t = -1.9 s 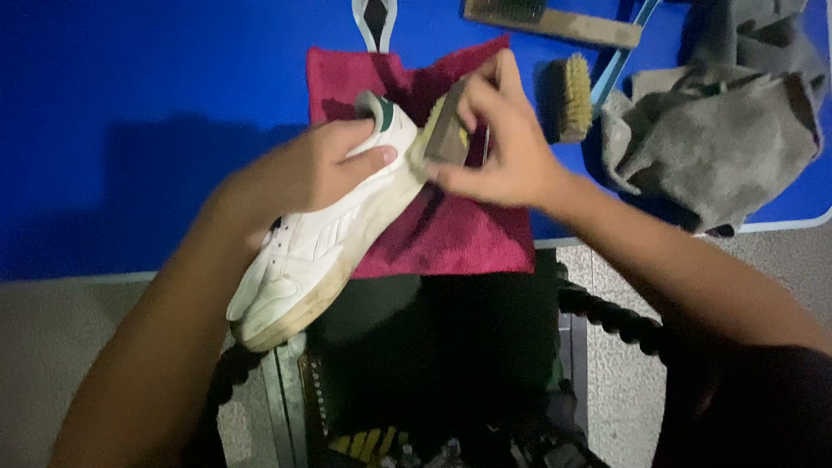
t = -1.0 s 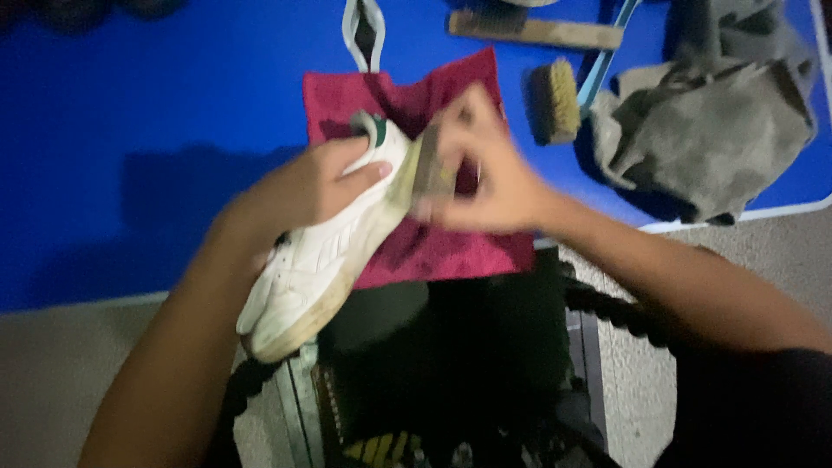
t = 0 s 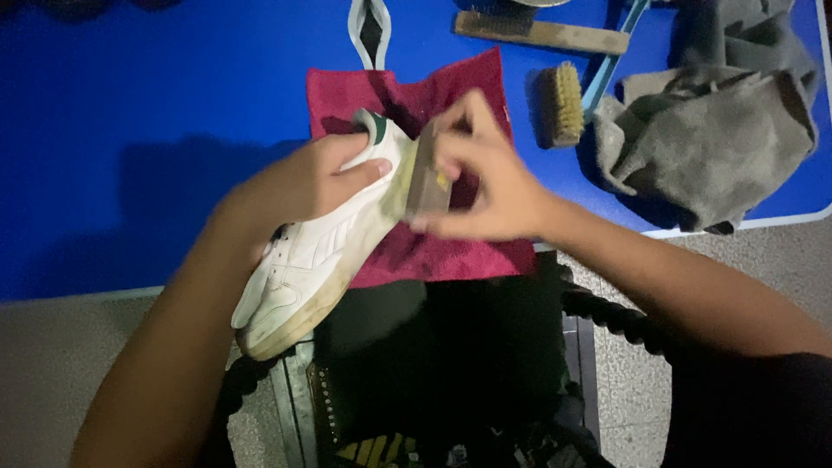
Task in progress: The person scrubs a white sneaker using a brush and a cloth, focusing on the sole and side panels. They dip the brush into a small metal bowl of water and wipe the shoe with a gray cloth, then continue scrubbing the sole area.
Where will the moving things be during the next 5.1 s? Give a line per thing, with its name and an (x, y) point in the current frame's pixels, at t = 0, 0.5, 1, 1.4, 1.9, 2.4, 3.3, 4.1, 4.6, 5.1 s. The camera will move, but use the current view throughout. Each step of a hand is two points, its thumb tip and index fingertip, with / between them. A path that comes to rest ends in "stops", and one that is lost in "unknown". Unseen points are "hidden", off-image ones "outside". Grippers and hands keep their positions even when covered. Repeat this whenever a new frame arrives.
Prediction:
white sneaker with green heel tab: (328, 243) (337, 242) (325, 172) (347, 168) (364, 168) (335, 198) (384, 230) (396, 228) stops
short wooden block brush with yellow bristles: (426, 174) (476, 70) (442, 119) stops
long-handled wooden brush: (542, 32) (542, 32) (543, 33) (546, 39) (495, 6) (372, 140) (430, 163) (422, 187) (412, 137) (402, 145)
left hand: (386, 169)/(353, 176) (392, 175)/(357, 182) (303, 87)/(328, 80) (309, 70)/(332, 58) (337, 91)/(349, 58) (342, 105)/(325, 74) (375, 158)/(380, 135) (371, 131)/(370, 137) (353, 103)/(365, 144) (340, 95)/(358, 130)
right hand: (415, 227)/(456, 179) (455, 113)/(499, 90) (570, 37)/(556, 17) (551, 41)/(571, 37) (533, 64)/outside (406, 219)/(385, 156) (443, 233)/(435, 172) (445, 246)/(429, 184) (427, 184)/(415, 134) (428, 206)/(406, 144)

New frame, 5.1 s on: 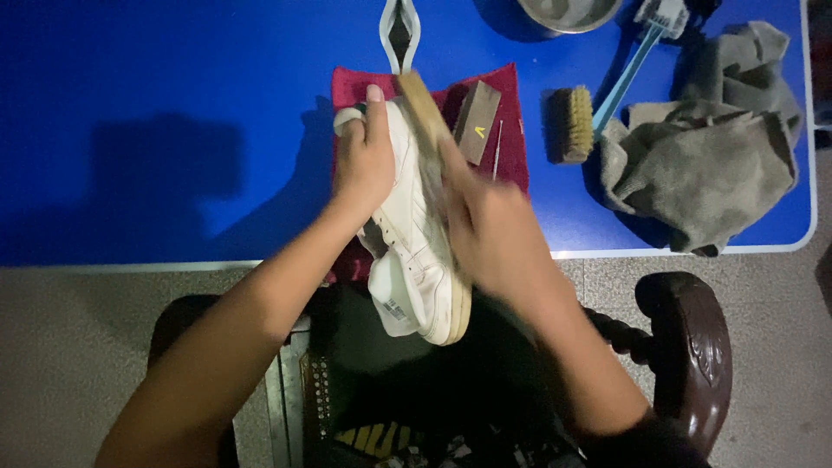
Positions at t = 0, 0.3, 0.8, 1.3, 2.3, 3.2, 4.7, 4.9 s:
white sneaker with green heel tab: (411, 224) (398, 220) (388, 228) (393, 224) (400, 231) (402, 231) (389, 232) (383, 231)
long-handled wooden brush: (441, 142) (515, 130) (508, 142) (484, 164) (485, 176) (516, 112) (472, 157) (455, 179)
left hand: (374, 88)/(380, 124) (396, 85)/(411, 100) (433, 101)/(431, 118) (446, 111)/(415, 142) (458, 134)/(432, 165) (449, 137)/(422, 164) (433, 117)/(410, 145) (428, 116)/(407, 143)
right hand: (452, 202)/(437, 141) (529, 189)/(552, 119) (502, 94)/(535, 107) (488, 124)/(512, 128) (478, 129)/(498, 134) (529, 66)/(551, 76) (475, 118)/(499, 125) (449, 138)/(469, 142)

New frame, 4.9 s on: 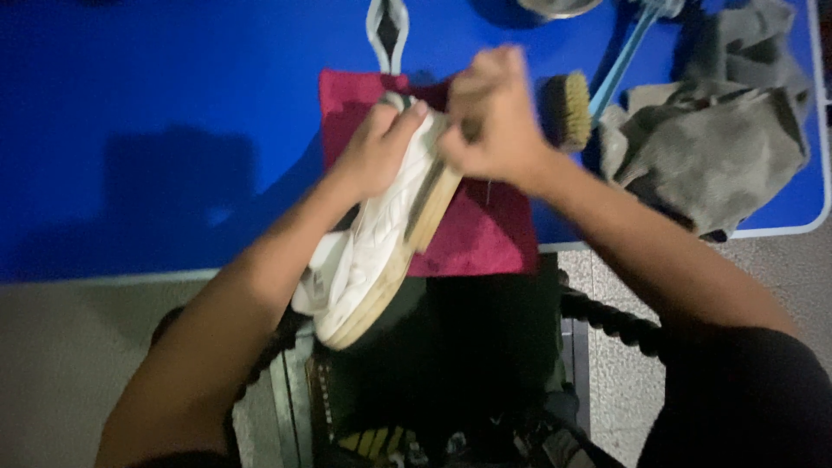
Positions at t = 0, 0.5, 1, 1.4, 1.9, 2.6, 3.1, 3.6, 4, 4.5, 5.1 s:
long-handled wooden brush: (451, 172) (460, 166) (468, 146) (473, 143) (459, 166) (457, 168) (465, 132) (457, 129) (462, 124) (559, 44) (488, 123)
right hand: (443, 130)/(463, 133) (453, 124)/(475, 123) (469, 102)/(483, 83) (478, 104)/(483, 81) (459, 125)/(469, 110) (461, 121)/(471, 96) (470, 102)/(474, 64) (451, 96)/(453, 60) (454, 91)/(457, 60) outside/(592, 13) (501, 142)/(479, 103)

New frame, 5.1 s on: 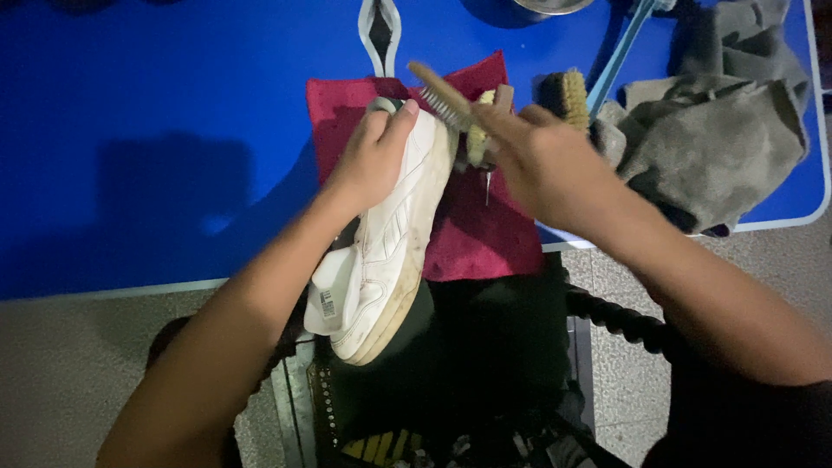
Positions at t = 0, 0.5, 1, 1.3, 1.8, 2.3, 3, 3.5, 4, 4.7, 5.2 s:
white sneaker with green heel tab: (389, 233) (398, 243) (400, 240) (398, 236) (380, 223) (376, 222) (370, 221) (372, 217) (373, 228) (383, 237) (381, 237)
long-handled wooden brush: (481, 124) (473, 148) (469, 170) (472, 184) (448, 181) (466, 159) (438, 200) (438, 191) (523, 97) (462, 167) (459, 175)
left hand: (409, 96)/(403, 137) (423, 102)/(414, 152) (429, 102)/(422, 148) (426, 109)/(410, 147) (393, 120)/(395, 105) (377, 86)/(393, 97) (379, 94)/(407, 129) (391, 101)/(408, 124) (402, 105)/(416, 142) (426, 140)/(396, 157) (429, 147)/(405, 157)
right hand: (495, 143)/(472, 104) (472, 183)/(463, 135) (461, 218)/(473, 163) (462, 223)/(475, 170) (447, 249)/(451, 197) (475, 211)/(471, 160) (462, 213)/(432, 183) (463, 208)/(433, 189) (528, 122)/(514, 87) (463, 111)/(492, 113) (471, 118)/(481, 91)

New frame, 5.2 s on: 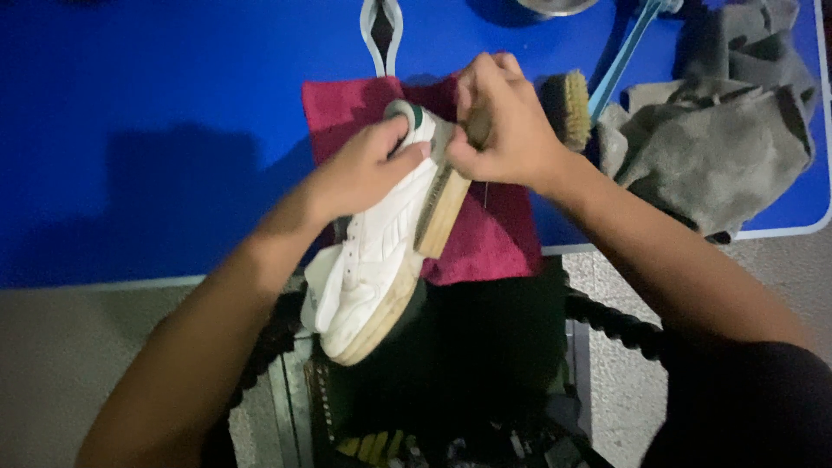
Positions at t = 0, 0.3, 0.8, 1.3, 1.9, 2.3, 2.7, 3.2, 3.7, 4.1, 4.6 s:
white sneaker with green heel tab: (381, 237) (382, 234) (383, 235) (385, 231) (382, 234) (388, 234) (376, 234) (381, 233) (378, 232) (380, 222) (358, 222)
long-handled wooden brush: (460, 177) (463, 170) (466, 174) (481, 148) (468, 172) (495, 133) (464, 176) (474, 161) (491, 129) (585, 40) (539, 61)
left hand: (430, 148)/(406, 157) (431, 148)/(398, 158) (430, 146)/(400, 156) (432, 147)/(406, 158) (432, 147)/(398, 158) (427, 146)/(397, 159) (424, 145)/(400, 159) (424, 146)/(396, 160) (421, 147)/(388, 160) (411, 134)/(411, 153) (379, 126)/(341, 149)
right hand: (473, 119)/(483, 92) (475, 113)/(488, 90) (484, 120)/(501, 99) (486, 107)/(497, 89) (484, 120)/(496, 101) (494, 105)/(508, 87) (482, 118)/(494, 99) (479, 124)/(492, 104) (500, 100)/(514, 84) (604, 5)/(607, 34) (551, 79)/(541, 57)

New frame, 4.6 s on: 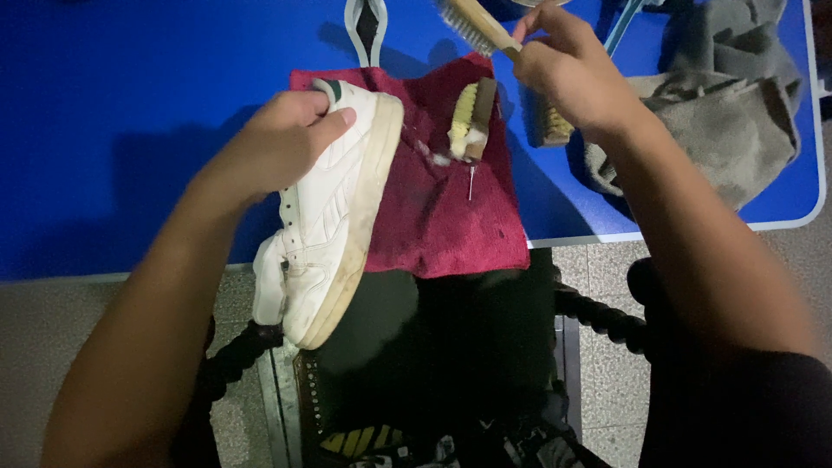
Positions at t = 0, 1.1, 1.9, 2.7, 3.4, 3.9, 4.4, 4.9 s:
white sneaker with green heel tab: (333, 212) (327, 190) (347, 213) (345, 210) (349, 215) (350, 212) (349, 203) (344, 202)
long-handled wooden brush: (514, 49) (494, 35) (451, 158) (447, 166) (460, 156) (441, 173) (450, 132) (459, 102)
left hand: (354, 115)/(314, 138) (343, 87)/(302, 116) (400, 104)/(374, 137) (393, 101)/(369, 134) (396, 96)/(376, 133) (396, 95)/(379, 132) (387, 87)/(369, 120) (382, 88)/(365, 119)
right hand: (525, 68)/(516, 46) (497, 68)/(502, 45) (454, 110)/(492, 117) (443, 126)/(476, 134) (463, 102)/(490, 119) (446, 122)/(475, 129) (436, 99)/(460, 107) (457, 68)/(482, 84)

